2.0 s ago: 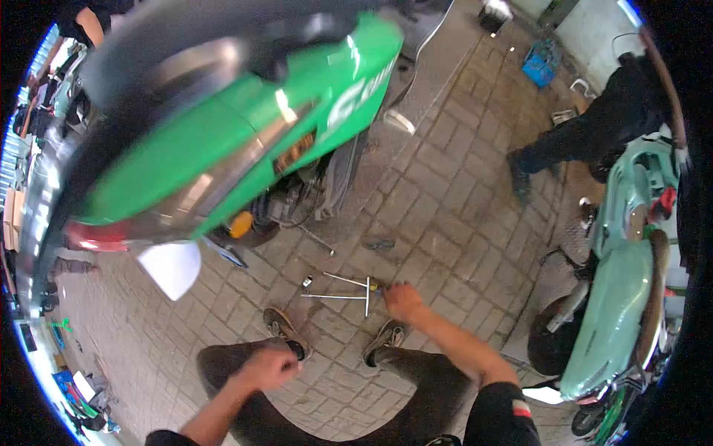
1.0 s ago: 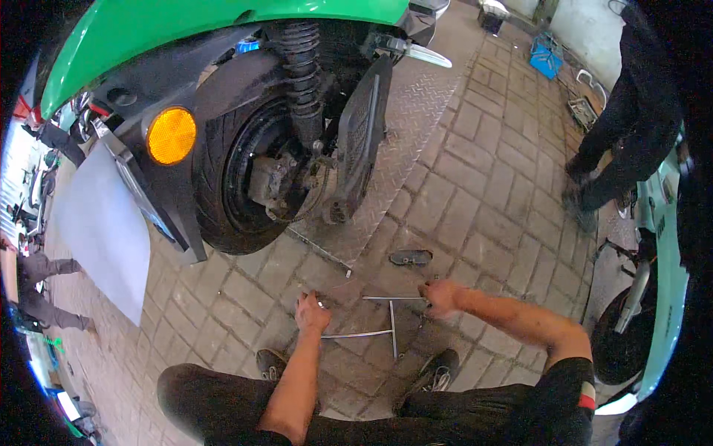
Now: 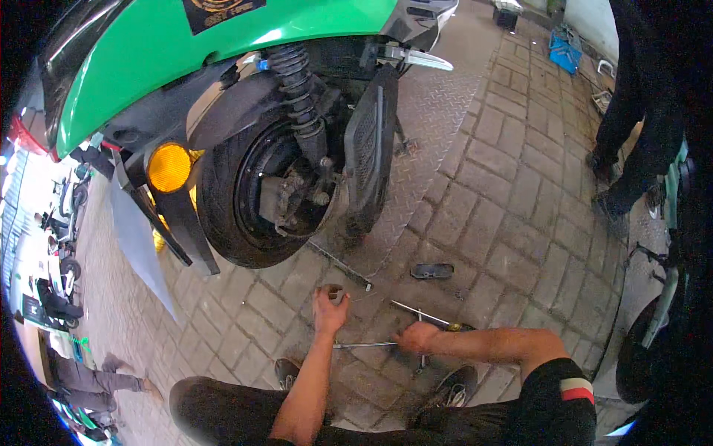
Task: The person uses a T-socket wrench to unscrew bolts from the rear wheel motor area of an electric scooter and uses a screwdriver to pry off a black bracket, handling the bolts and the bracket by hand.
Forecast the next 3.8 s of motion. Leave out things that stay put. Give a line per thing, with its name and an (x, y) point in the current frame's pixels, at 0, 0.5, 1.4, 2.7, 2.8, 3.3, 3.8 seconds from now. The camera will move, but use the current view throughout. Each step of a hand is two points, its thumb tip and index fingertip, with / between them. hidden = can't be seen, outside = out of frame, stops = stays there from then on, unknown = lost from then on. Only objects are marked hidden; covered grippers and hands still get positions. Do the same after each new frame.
T-handle socket wrench: (381, 345) (376, 343) (317, 278) (357, 279) (350, 282) (351, 263) (373, 262)
small metal socket: (334, 294) (353, 283) hidden hidden hidden hidden hidden
left hand: (348, 296)/(337, 290) (362, 284)/(351, 277) (347, 255)/(329, 249) (312, 236)/(325, 234) (311, 227)/(325, 224) (303, 223)/(319, 224) (323, 218)/(338, 227)
right hand: (410, 347)/(403, 339) (424, 347)/(419, 332) (377, 271)/(383, 267) (358, 298)/(355, 279) (344, 294)/(346, 275) (475, 338)/(488, 330) outside

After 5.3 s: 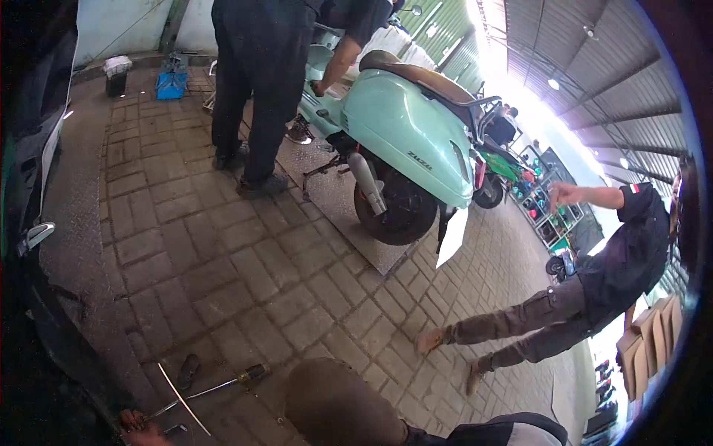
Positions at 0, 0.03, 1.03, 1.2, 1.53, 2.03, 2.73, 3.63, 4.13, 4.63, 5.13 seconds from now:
T-handle socket wrench: (166, 409) (165, 409) (172, 408) (172, 407) (173, 406) (181, 400) (186, 397) (164, 425) (166, 416) (162, 427) (162, 430)
left hand: (113, 420)/(115, 408) (113, 420)/(116, 408) (124, 421)/(130, 415) (124, 421)/(136, 422) (124, 422)/(138, 422) (139, 419)/(144, 410) (142, 416)/(148, 406) (123, 439)/(124, 432) (139, 411)/(146, 423) (204, 352)/(188, 366) (206, 356)/(202, 369)
right hand: (406, 414)/(409, 416) (407, 414)/(410, 416) (181, 393)/(177, 393) (183, 389)/(178, 389) (184, 390)/(180, 392) (195, 376)/(189, 373) (199, 381)/(199, 375) (202, 410)/(200, 410) (180, 401)/(181, 405) (192, 410)/(185, 408) (197, 411)/(191, 411)

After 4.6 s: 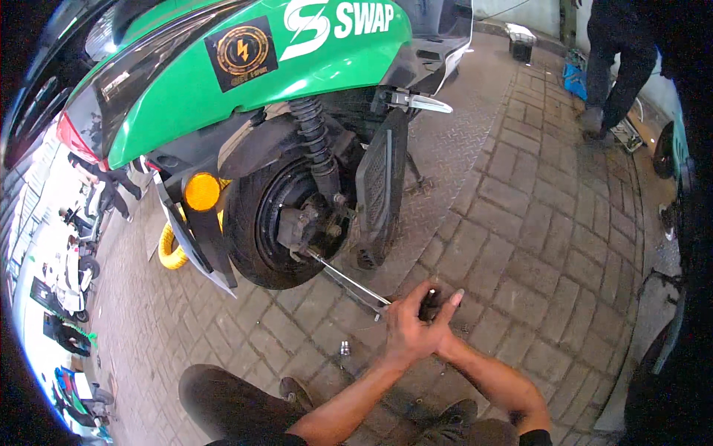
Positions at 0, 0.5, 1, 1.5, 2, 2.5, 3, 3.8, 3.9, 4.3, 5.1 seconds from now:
T-handle socket wrench: (362, 288) (360, 288) (362, 288) (357, 284) (375, 289) (371, 283) (388, 280) (394, 258) (379, 273) (391, 264) (379, 281)
small metal socket: (316, 256) (314, 258) (318, 256) (319, 254) (320, 254) (321, 250) hidden hidden hidden hidden (338, 258)
left hand: (457, 298)/(435, 292) (455, 302)/(439, 304) (447, 302)/(438, 306) (417, 292)/(409, 280) (346, 270)/(342, 262) (348, 264)/(339, 259) (356, 258)/(353, 265) (453, 283)/(450, 278) (444, 292)/(438, 288) (436, 302)/(433, 297) (450, 320)/(446, 307)
right hand: (393, 310)/(392, 304) (395, 314)/(391, 310) (396, 311)/(392, 307) (405, 310)/(398, 308) (411, 304)/(401, 314) (415, 304)/(402, 308) (449, 285)/(438, 269) (442, 286)/(441, 278) (438, 293)/(440, 281) (443, 295)/(446, 287) (411, 327)/(419, 316)

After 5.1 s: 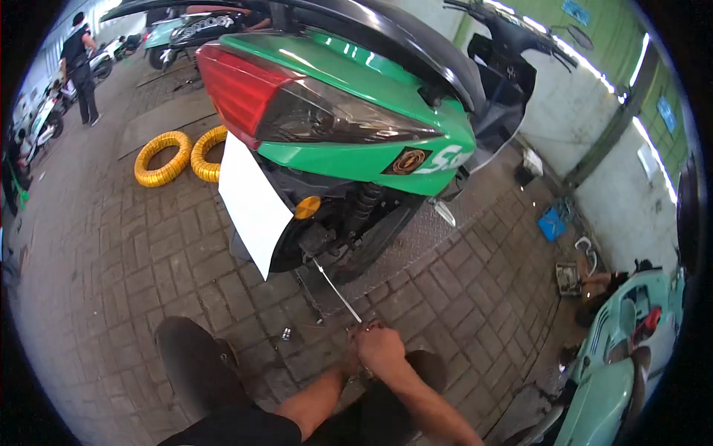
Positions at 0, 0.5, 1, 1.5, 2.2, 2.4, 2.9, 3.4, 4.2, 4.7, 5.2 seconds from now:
T-handle socket wrench: (342, 299) (340, 306) (347, 312) (344, 308) (358, 311) (367, 318) (367, 315) (372, 290) (373, 278) (369, 274) (371, 282)
small metal socket: (320, 268) (315, 259) (314, 259) (314, 259) (325, 267) (334, 273) (336, 271) (335, 243) hidden hidden hidden
left hand: (374, 346)/(374, 336) (367, 342)/(366, 331) (341, 293)/(328, 287) (340, 292)/(327, 284) (348, 290)/(347, 291) (356, 292)/(353, 291) (365, 302)/(362, 298) (366, 273)/(361, 270) (399, 305)/(401, 303) (393, 290)/(391, 292) (355, 256)/(355, 260)
right hand: (362, 340)/(367, 335) (375, 330)/(363, 334) (370, 330)/(361, 332) (363, 337)/(366, 329) (384, 350)/(388, 332) (391, 346)/(400, 342) (389, 338)/(386, 342) (398, 308)/(389, 318) (408, 294)/(407, 292) (415, 283)/(410, 293) (391, 300)/(394, 308)

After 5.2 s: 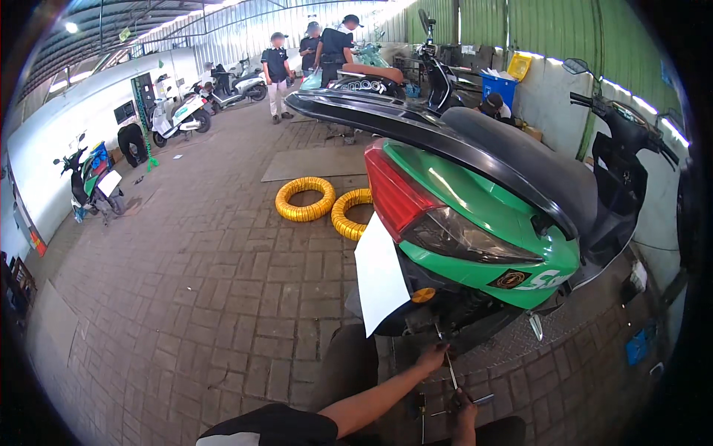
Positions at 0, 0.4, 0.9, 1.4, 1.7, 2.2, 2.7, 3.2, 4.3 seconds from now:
left hand: (448, 344)/(447, 347) (450, 336)/(444, 338) (444, 339)/(437, 337) (441, 337)/(429, 327) (442, 337)/(427, 327) (442, 335)/(429, 325) (446, 416)/(442, 415) (453, 407)/(446, 401) (447, 411)/(447, 405)
right hand: (461, 390)/(460, 399) (463, 390)/(463, 395) (461, 393)/(453, 393) (453, 390)/(454, 392) (451, 388)/(451, 395) (452, 386)/(453, 391) (472, 384)/(463, 385) (485, 389)/(478, 391) (473, 389)/(459, 396)

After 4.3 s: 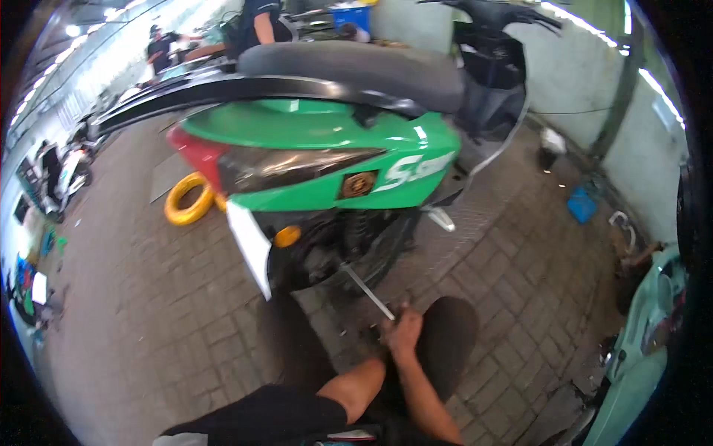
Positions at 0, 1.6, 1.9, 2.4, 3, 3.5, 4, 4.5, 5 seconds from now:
T-handle socket wrench: (372, 297) (373, 302) (371, 294) (371, 297) (377, 307) (381, 316) (417, 357) (346, 400) (292, 335)
small metal socket: hidden (343, 265) (344, 266) (342, 265) (346, 266) hidden hidden hidden (297, 289)
left hand: (400, 333)/(397, 327) (376, 292)/(384, 298) (378, 293)/(382, 302) (373, 287)/(377, 293) (368, 288)/(373, 287) (366, 300)/(365, 293) (413, 336)/(415, 333) (356, 377)/(355, 372) (299, 327)/(292, 324)
right hand: (404, 305)/(396, 316) (402, 331)/(398, 316) (397, 318)/(394, 310) (385, 313)/(396, 308) (380, 315)/(392, 309) (340, 263)/(353, 261) (334, 264)/(343, 259) (333, 267)/(339, 255) (310, 278)/(314, 280)

